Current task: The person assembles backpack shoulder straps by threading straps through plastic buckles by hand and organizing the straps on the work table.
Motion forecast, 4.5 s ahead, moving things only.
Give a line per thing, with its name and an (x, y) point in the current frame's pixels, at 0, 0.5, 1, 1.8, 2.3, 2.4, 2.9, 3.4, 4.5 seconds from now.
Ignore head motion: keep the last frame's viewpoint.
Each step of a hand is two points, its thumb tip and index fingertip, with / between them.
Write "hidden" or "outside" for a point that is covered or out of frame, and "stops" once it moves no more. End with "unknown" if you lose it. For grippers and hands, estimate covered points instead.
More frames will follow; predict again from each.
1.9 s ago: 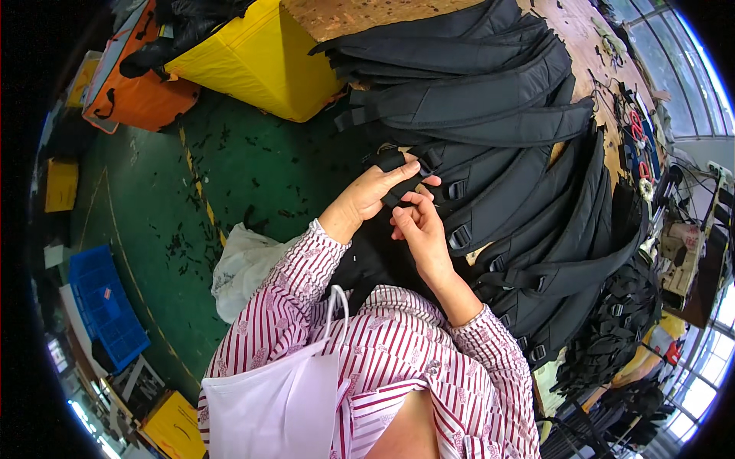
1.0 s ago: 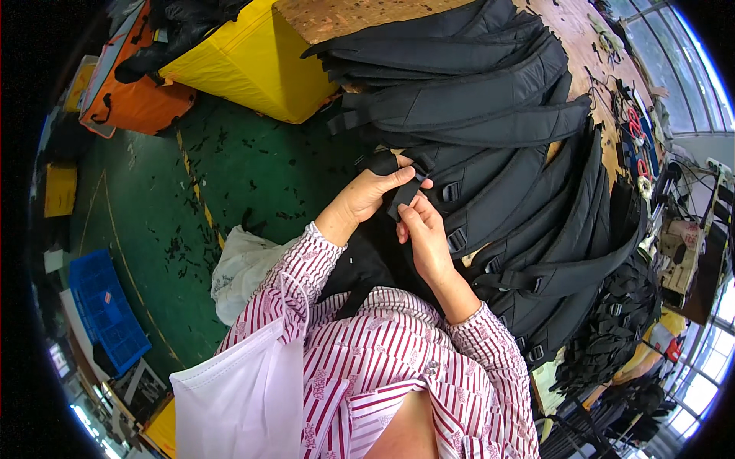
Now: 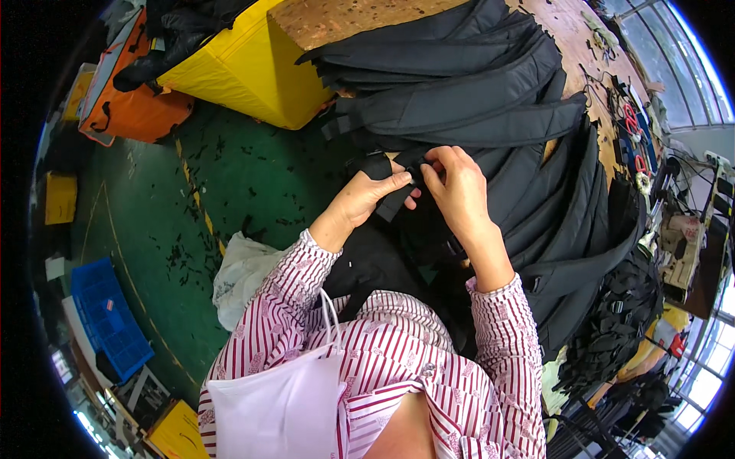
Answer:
left hand: (410, 170)/(412, 175) (398, 169)/(403, 167) (411, 170)/(414, 169) (405, 153)/(416, 161) (404, 160)/(410, 164) (402, 159)/(409, 163) (398, 159)/(410, 165) (402, 163)/(414, 174) (417, 178)/(413, 168)
right hand: (429, 164)/(436, 156) (412, 198)/(413, 186) (397, 195)/(394, 202) (376, 228)/(385, 239) (431, 190)/(435, 181) (432, 185)/(434, 176) (420, 177)/(426, 173) (427, 170)/(428, 171) (419, 204)/(424, 207)

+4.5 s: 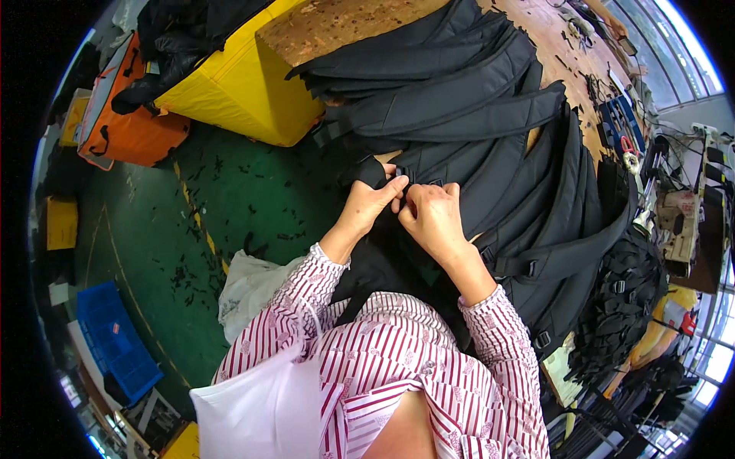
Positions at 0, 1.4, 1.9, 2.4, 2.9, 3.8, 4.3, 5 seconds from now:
black plastic buckle with webbing: (404, 179) (456, 198) stops
bunch of black webbing pieces with buckles: (367, 172) (335, 180) (366, 180) (380, 181) (379, 182) (325, 185) (327, 197) hidden
black padded shoulder strap: (446, 157) (478, 153) stops
left hand: (406, 178)/(402, 169) (367, 177)/(370, 163) (403, 180)/(400, 161) (411, 186)/(410, 162) (410, 187)/(413, 165) (348, 175)/(355, 162) (350, 188)/(358, 187) (315, 223)/(316, 231)

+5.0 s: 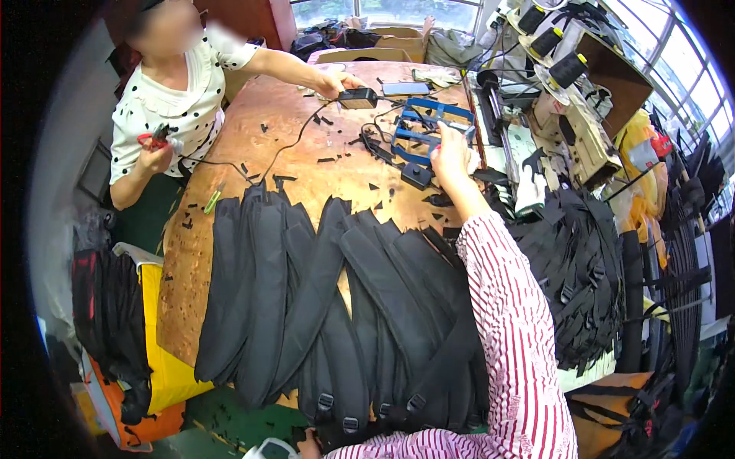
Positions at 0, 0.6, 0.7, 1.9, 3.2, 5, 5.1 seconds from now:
bunch of black webbing pieces with buckles: hidden hidden hidden hidden (452, 190) (487, 211) (489, 212)
black power cable with adapter: (357, 99) (369, 101) (373, 102) (410, 131) (416, 137) (425, 142) (427, 143)
left hand: (305, 422)/(311, 425) (287, 398)/(293, 402) (286, 397)/(292, 401) (225, 375)/(231, 374) (481, 195)/(470, 189) (505, 229)/(503, 226) (504, 230)/(504, 224)
right hand: (439, 143)/(443, 120) (466, 143)/(472, 141) (467, 148)/(472, 147) (507, 204)/(505, 198) (510, 203)/(505, 200) (498, 201)/(500, 207) (498, 200)/(501, 206)

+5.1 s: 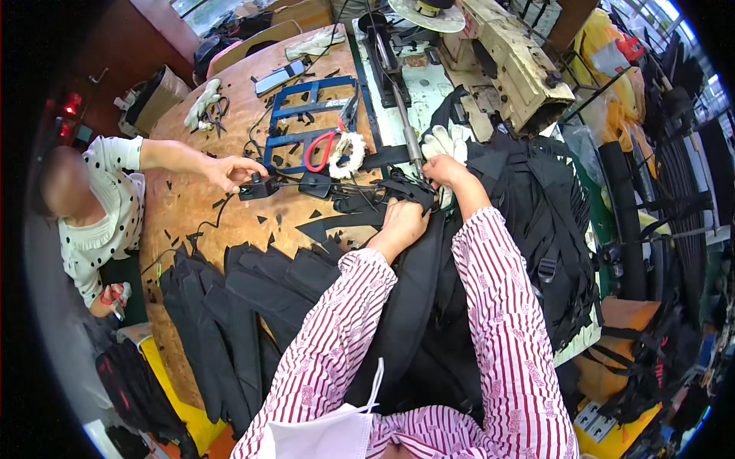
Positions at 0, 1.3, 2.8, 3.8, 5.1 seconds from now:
bunch of black webbing pieces with buckles: (404, 193) (338, 225) (162, 399) outside (371, 419)
black power cable with adapter: (258, 188) (171, 206) (88, 315) hidden hidden
left hand: (426, 210)/(428, 201) (360, 232)/(370, 219) (149, 393)/(162, 386) outside (387, 430)/(390, 422)
right hand: (419, 168)/(425, 174) (417, 167)/(418, 169) (336, 249)/(332, 248) (323, 441)/(316, 435) (354, 417)/(352, 413)

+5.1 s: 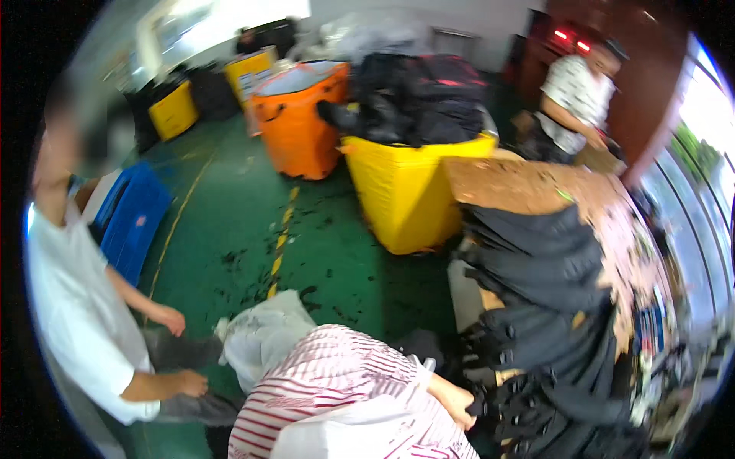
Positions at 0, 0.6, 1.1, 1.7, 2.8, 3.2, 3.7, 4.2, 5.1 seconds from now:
black plastic buckle with webbing: hidden hidden hidden hidden (480, 361) (476, 363) (496, 351) (464, 345) (470, 348)
bunch of black webbing pieces with buckles: (478, 402) (466, 399) (469, 396) (491, 336) (461, 345) (455, 348) (450, 312) (449, 327) (449, 330)
left hand: (467, 420)/(463, 420) (461, 418)/(458, 419) (468, 415)/(460, 414) (502, 349)/(510, 358) (478, 373)/(490, 364) (465, 370)/(477, 362) (473, 325)/(484, 325) (464, 345)/(468, 347) (465, 346)/(467, 348)
right hand: (445, 377)/(442, 373) (458, 399)/(454, 394) (465, 400)/(461, 392) (456, 397)/(451, 395) (487, 372)/(492, 366) (474, 366)/(489, 358) (498, 363)/(513, 347) (477, 343)/(484, 330) (509, 317)/(514, 306)

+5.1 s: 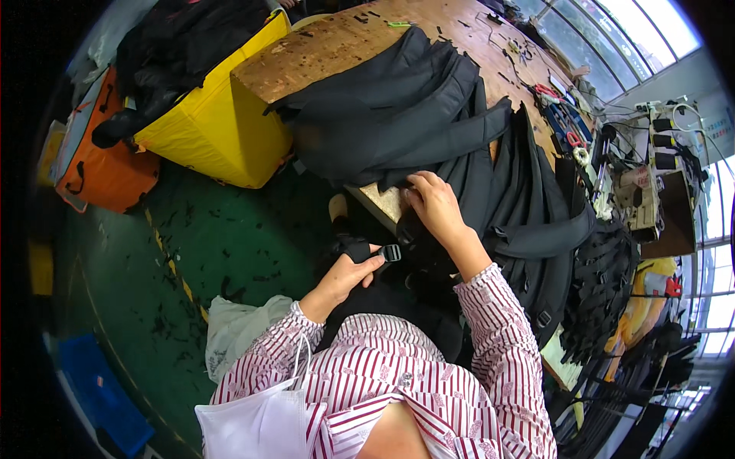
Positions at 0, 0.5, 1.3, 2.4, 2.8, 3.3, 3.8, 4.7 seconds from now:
black plastic buckle with webbing: (390, 252) (402, 247) (380, 241) (369, 203) (378, 200) (383, 206) stops
bunch of black webbing pieces with buckles: (355, 249) (366, 247) (345, 242) (338, 210) (346, 207) (350, 205) stops
black padded shoulder strap: (411, 170) (395, 168) (386, 169) stops
black padded shoulder strap: (454, 174) (454, 174) (423, 174) (426, 168) stops
left hand: (383, 255)/(387, 253) (392, 251)/(397, 249) (374, 246)/(377, 247) (365, 207)/(369, 197) (372, 204)/(378, 193) (377, 206)/(382, 202) (378, 206)/(380, 205) (384, 202)/(379, 198)
right hand: (410, 192)/(409, 177) (404, 179)/(406, 171) (389, 204)/(381, 193) (393, 185)/(389, 185) (393, 183)/(390, 185) (391, 189)/(392, 196) (382, 187)/(380, 193) (400, 192)/(401, 183)

